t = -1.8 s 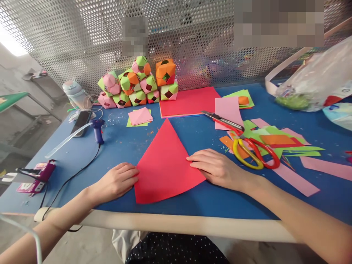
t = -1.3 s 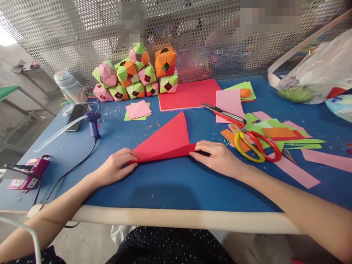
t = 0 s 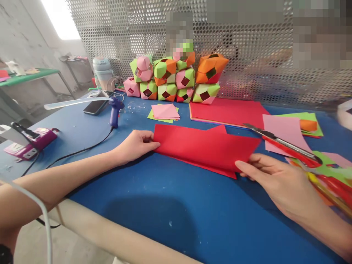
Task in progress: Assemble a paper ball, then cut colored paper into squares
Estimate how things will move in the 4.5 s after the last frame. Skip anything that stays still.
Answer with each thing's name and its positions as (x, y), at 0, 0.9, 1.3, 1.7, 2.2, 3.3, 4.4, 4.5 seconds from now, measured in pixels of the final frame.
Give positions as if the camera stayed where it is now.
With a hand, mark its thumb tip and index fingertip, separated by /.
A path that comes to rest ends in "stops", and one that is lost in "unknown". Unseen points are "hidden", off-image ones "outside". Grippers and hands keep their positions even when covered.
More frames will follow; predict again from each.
left hand: (161, 144)/(157, 148) (161, 141)/(155, 145) (163, 141)/(157, 142) (166, 140)/(158, 141) (164, 139)/(158, 132) (165, 150)/(159, 145) (163, 153)/(163, 155) (164, 153)/(163, 155)
right hand: (234, 162)/(237, 165) (228, 164)/(234, 152) (230, 163)/(235, 143) (237, 166)/(233, 157) (238, 169)/(230, 165) (245, 164)/(240, 162) (243, 166)/(235, 166) (243, 166)/(235, 166)

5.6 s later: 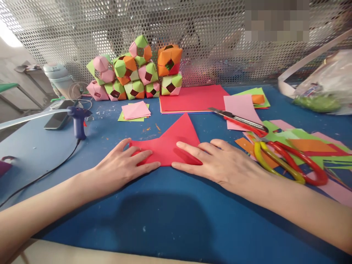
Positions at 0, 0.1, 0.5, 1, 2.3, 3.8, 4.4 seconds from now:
left hand: (140, 166)/(159, 165) (139, 166)/(159, 165) (127, 169)/(148, 164) (103, 175)/(118, 168) (139, 147)/(135, 144) (139, 149)/(130, 152) (138, 148)/(134, 149)
right hand: (204, 160)/(173, 162) (204, 160)/(173, 162) (223, 161)/(194, 161) (242, 165)/(212, 162) (202, 149)/(202, 130) (202, 153)/(207, 148) (205, 153)/(207, 152)

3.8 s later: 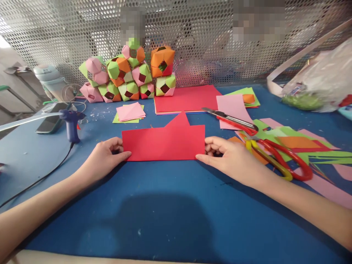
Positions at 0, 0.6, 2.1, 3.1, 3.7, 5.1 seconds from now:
left hand: (133, 152)/(125, 155) (133, 150)/(129, 151) (132, 152)/(133, 151) (129, 147)/(128, 136) (131, 149)/(137, 153) (139, 151)/(159, 155)
right hand: (196, 154)/(200, 149) (199, 153)/(201, 152) (200, 157)/(189, 154) (199, 152)/(192, 149) (201, 155)/(191, 151) unknown

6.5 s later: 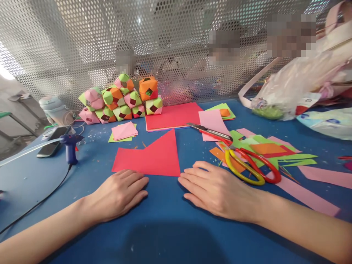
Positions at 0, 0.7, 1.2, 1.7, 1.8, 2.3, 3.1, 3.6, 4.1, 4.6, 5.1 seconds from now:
red and black utility knife: (212, 133) (212, 133) (205, 129) (205, 151) (206, 156) (210, 171) (198, 165) (204, 168) (204, 168) (203, 171) (205, 178)
left hand: (149, 194)/(153, 184) (142, 160)/(144, 154) (140, 157)/(140, 150) (135, 152)/(138, 150) (135, 152)/(138, 150) (140, 154)/(144, 145) (145, 167)/(153, 161) (145, 172)/(156, 164) unknown
right hand: (183, 194)/(175, 183) (206, 134)/(208, 129) (216, 132)/(210, 131) (209, 156)/(204, 151) (213, 161)/(205, 156) (222, 178)/(208, 171) (203, 167)/(193, 165) (211, 173)/(198, 169) (212, 174)/(198, 169) (215, 177)/(199, 173) (217, 187)/(199, 180)

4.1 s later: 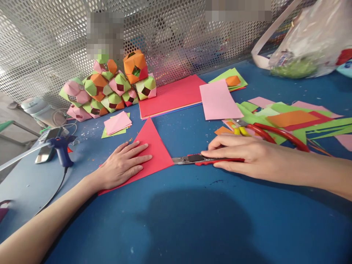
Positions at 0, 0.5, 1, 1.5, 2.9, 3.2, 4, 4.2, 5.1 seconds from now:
red and black utility knife: (206, 159) (205, 163) (206, 171) (206, 173) (199, 184) (196, 187) (188, 192) (184, 195) (175, 202)
right hand: (216, 162)/(199, 158) (219, 166)/(200, 162) (223, 178)/(201, 171) (220, 179)/(199, 173) (217, 191)/(202, 190) (213, 194)/(200, 193) (203, 201)/(197, 205) (200, 204)/(190, 202) (190, 214)/(179, 209)

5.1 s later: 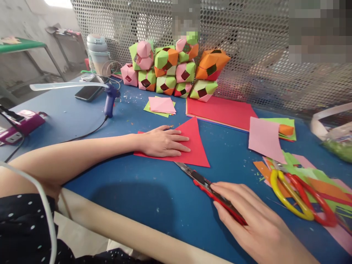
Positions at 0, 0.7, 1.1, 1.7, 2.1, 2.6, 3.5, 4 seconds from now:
red and black utility knife: (209, 189) (204, 189) (200, 190) (195, 188) (190, 186) (190, 187) (189, 188) (184, 187)
left hand: (180, 155)/(190, 153) (180, 156)/(190, 153) (180, 156)/(191, 153) (181, 157)/(191, 154) (181, 158)/(191, 154) (182, 158)/(182, 153) (172, 151)/(184, 150) (171, 151)/(184, 150)
right hand: (222, 204)/(211, 197) (216, 204)/(204, 194) (210, 205)/(198, 197) (204, 204)/(194, 197) (201, 202)/(191, 196) (199, 202)/(189, 197) (200, 203)/(191, 199) (198, 208)/(189, 207)

